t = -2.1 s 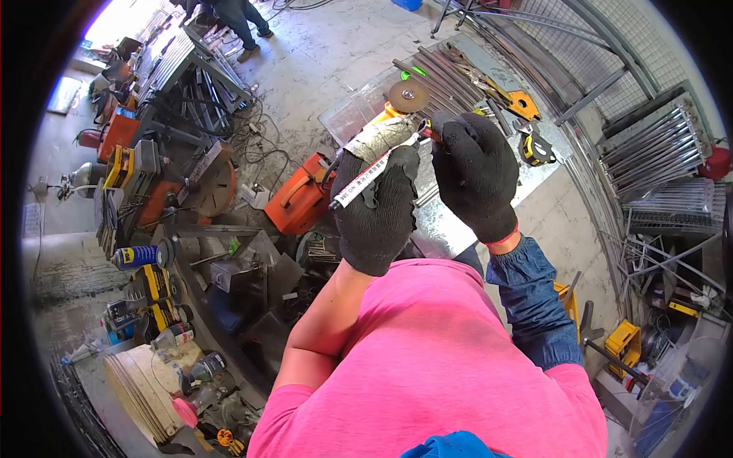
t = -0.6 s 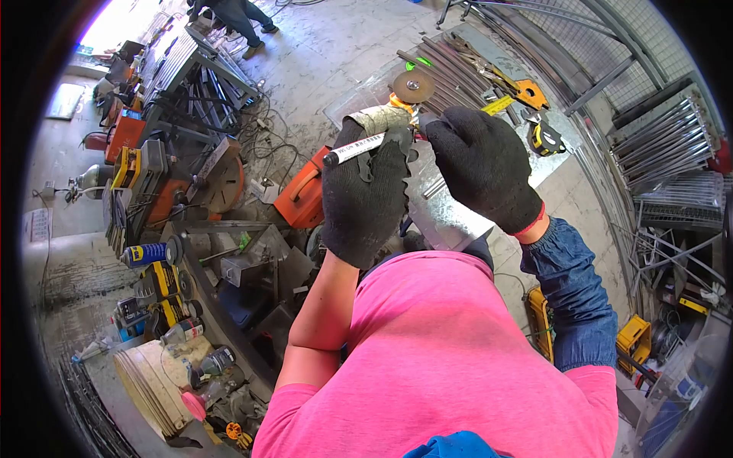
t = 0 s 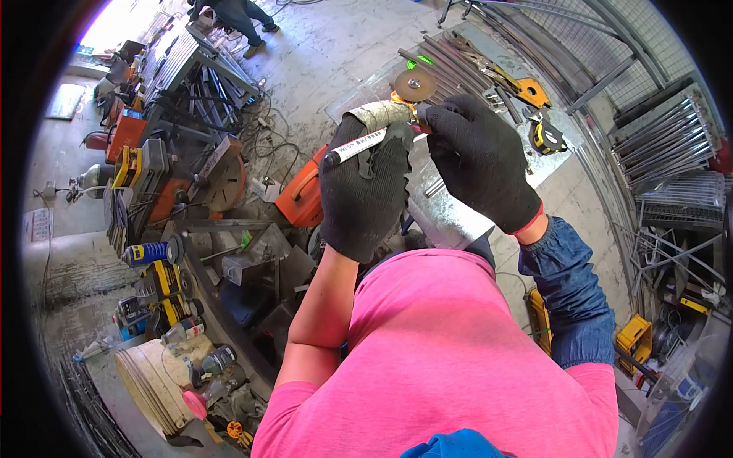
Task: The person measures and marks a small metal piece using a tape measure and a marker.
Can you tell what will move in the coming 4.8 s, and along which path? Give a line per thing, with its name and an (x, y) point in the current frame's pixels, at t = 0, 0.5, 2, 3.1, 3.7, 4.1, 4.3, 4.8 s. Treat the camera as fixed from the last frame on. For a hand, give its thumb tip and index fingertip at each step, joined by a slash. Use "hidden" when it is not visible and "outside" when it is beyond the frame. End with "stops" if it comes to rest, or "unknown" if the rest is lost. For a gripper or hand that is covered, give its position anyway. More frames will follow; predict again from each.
white marker pen: (362, 144) (352, 135) (363, 120) (362, 105) (365, 112) (368, 116) (310, 117) (385, 185)
yellow measuring tape strip: (415, 114) (409, 109) (432, 172) (429, 167) (421, 178) (417, 184) (424, 163) (425, 159)
short shiny metal tube: (421, 126) (418, 120) (418, 109) (420, 100) (425, 99) (428, 98) (430, 98) (464, 138)
left hand: (389, 137)/(395, 115) (384, 130)/(392, 109) (401, 120)/(406, 107) (404, 110)/(405, 105) (403, 120)/(413, 104) (410, 116)/(418, 101) (353, 98)/(356, 79) (421, 185)/(422, 186)
right hand: (438, 136)/(426, 115) (439, 135)/(423, 110) (429, 123)/(425, 108) (431, 115)/(429, 98) (435, 112)/(426, 110) (438, 115)/(430, 116) (444, 113)/(434, 105) (457, 115)/(445, 106)

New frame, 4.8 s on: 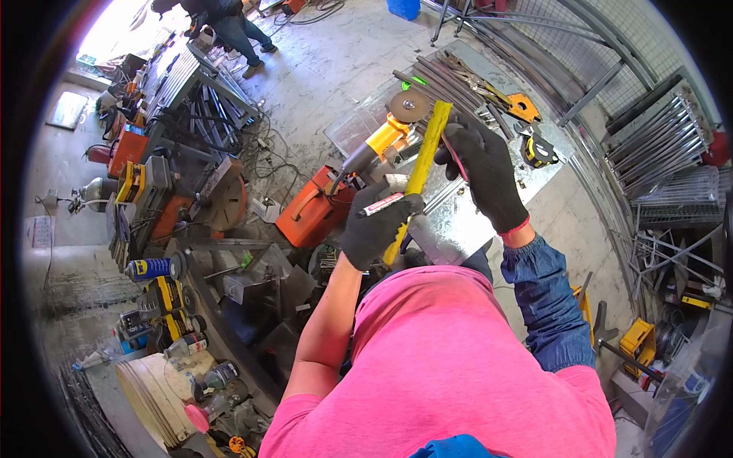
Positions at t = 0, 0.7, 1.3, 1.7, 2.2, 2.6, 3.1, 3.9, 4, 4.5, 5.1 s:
white marker pen: (383, 204) (300, 225) (311, 223) (321, 218) (346, 213) (349, 203) (389, 184) (398, 190) (398, 189) (402, 198) (405, 194)
yellow measuring tape strip: (419, 177) (315, 199) (324, 203) (335, 196) (369, 193) (371, 185) (377, 183) (380, 185) (380, 185) (343, 167) (343, 170)
short shiny metal tube: (455, 157) (453, 159) (452, 156) (467, 160) (449, 161) (447, 167) (439, 170) (440, 178) stops
left hand: (416, 203)/(417, 203) (318, 209)/(323, 200) (332, 209)/(327, 196) (341, 205)/(334, 188) (364, 206)/(366, 178) (369, 198)/(373, 169) (416, 192)/(413, 147) (424, 192)/(429, 153) (428, 193)/(431, 154) (423, 192)/(438, 165) (425, 190)/(438, 160)
right hand: (447, 135)/(437, 127) (459, 175)/(456, 154) (466, 165)/(454, 146) (467, 166)/(459, 152) (458, 180)/(451, 151) (453, 180)/(450, 161) (452, 180)/(444, 163) (452, 184)/(445, 172) (451, 185)/(446, 172) (452, 193)/(447, 179) (453, 189)/(452, 171)

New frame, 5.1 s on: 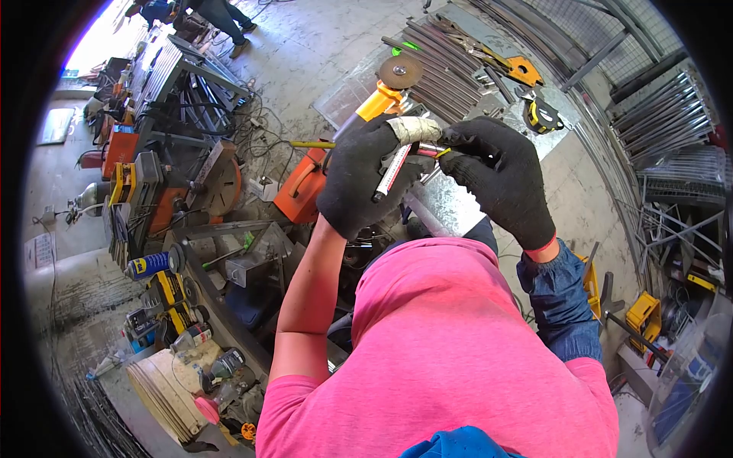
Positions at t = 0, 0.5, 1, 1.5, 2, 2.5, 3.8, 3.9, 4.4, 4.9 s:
yellow measuring tape strip: (323, 145) (318, 153) (442, 161) (442, 158) (380, 163) (321, 172) (312, 160) (311, 161) (369, 165) (308, 173)
short shiny metal tube: (435, 152) (438, 151) (437, 157) (441, 157) (438, 149) (440, 153) (447, 167) (447, 167) (460, 163) (447, 146)
left hand: (417, 162)/(430, 128) (423, 170)/(433, 133) (433, 178)/(441, 141) (418, 174)/(434, 142) (429, 166)/(435, 136) (430, 167)/(431, 141) (436, 184)/(436, 146) (431, 179)/(438, 144) (433, 176)/(439, 138) (429, 164)/(424, 131)
right hand: (448, 159)/(447, 139) (447, 162)/(450, 132) (448, 173)/(449, 121) (445, 175)/(444, 120) (447, 175)/(446, 147) (442, 171)/(445, 145) (447, 181)/(458, 153) (448, 183)/(459, 153) (449, 173)/(458, 143) (443, 161)/(448, 144)

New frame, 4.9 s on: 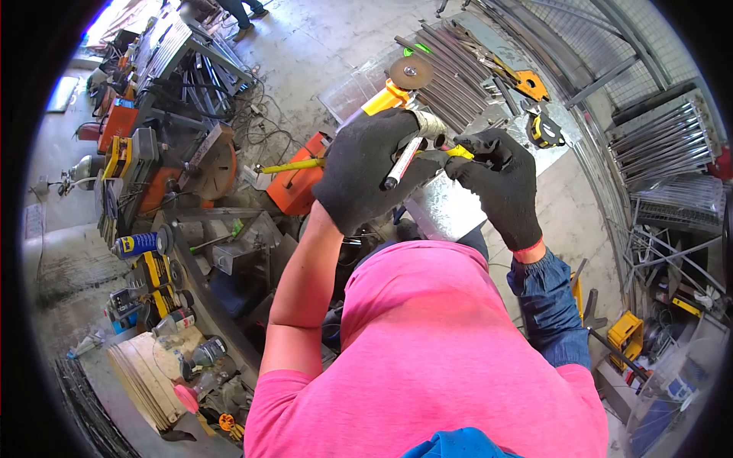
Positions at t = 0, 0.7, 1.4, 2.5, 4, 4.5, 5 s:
white marker pen: (404, 160) (394, 201) (376, 182) (343, 166) (369, 158) (368, 150) (345, 142)
yellow measuring tape strip: (315, 163) (276, 187) (276, 170) (384, 150) (357, 107) (357, 110) (444, 166)
short shiny metal tube: (456, 150) (457, 134) (453, 135) (457, 143) (453, 175) (456, 172) (440, 162)
left hand: (438, 165)/(437, 133) (397, 163)/(400, 139) (381, 150)/(400, 126) (368, 147)/(376, 119) (415, 179)/(417, 154) (421, 179)/(421, 157) (403, 154)/(408, 132)
right hand: (452, 164)/(457, 148) (471, 152)/(462, 151) (469, 152)/(461, 156) (462, 155)/(467, 159) (446, 190)/(449, 165) (445, 185)/(452, 162) (443, 177)/(459, 157)

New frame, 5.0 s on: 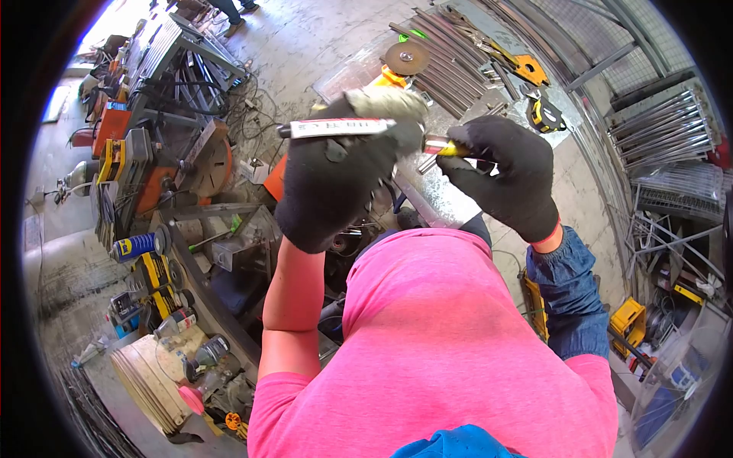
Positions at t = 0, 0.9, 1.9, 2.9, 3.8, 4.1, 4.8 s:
white marker pen: (341, 127) (361, 145) (384, 256) (340, 178) (335, 160) (311, 140) (343, 150)
yellow measuring tape strip: (447, 150) (399, 112) (265, 162) (385, 126) (381, 122) (382, 146) (335, 101)
short shiny metal tube: (442, 145) (472, 107) (472, 114) (473, 117) (470, 119) (452, 128) (446, 155)
left hand: (404, 137)/(408, 114) (381, 113)/(388, 82) (407, 189)/(425, 150) (361, 136)/(375, 93) (355, 119)/(365, 89) (351, 122)/(353, 89) (404, 164)/(410, 136)
right hand: (446, 162)/(462, 140) (484, 128)/(477, 130) (482, 135)/(478, 133) (488, 136)/(474, 138) (486, 136)/(477, 141) (458, 142)/(466, 138) (434, 170)/(442, 142)

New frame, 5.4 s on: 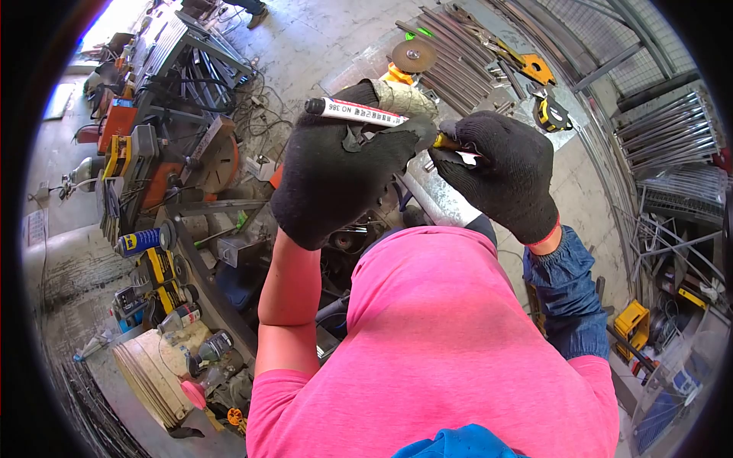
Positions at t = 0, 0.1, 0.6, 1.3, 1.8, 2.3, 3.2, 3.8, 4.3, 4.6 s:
white marker pen: (362, 113) (368, 116) (370, 106) (364, 101) (357, 102) (348, 103) (340, 142) (277, 187) (263, 197) (276, 192)
yellow measuring tape strip: (440, 141) (443, 141) (445, 136) (435, 123) (412, 133) (400, 135) (371, 146) (308, 154) (294, 186) (310, 183)
short shiny metal tube: (456, 147) (456, 146) (461, 147) (442, 119) (432, 115) (431, 119) (436, 117) (466, 139) (483, 146) (486, 148)
left hand: (415, 147)/(418, 130) (421, 143)/(422, 124) (407, 146)/(427, 120) (395, 132)/(417, 124) (386, 145)/(401, 120) (390, 129)/(406, 117) (360, 133)/(367, 106) (301, 184)/(300, 171) (279, 178)/(299, 183) (292, 173)/(309, 175)
right hand: (439, 158)/(447, 130) (438, 158)/(448, 131) (434, 150)/(451, 123) (425, 139)/(443, 139) (426, 128)/(431, 138) (428, 129)/(433, 137) (451, 128)/(455, 137) (474, 149)/(477, 110) (506, 140)/(473, 120) (513, 141)/(477, 120)

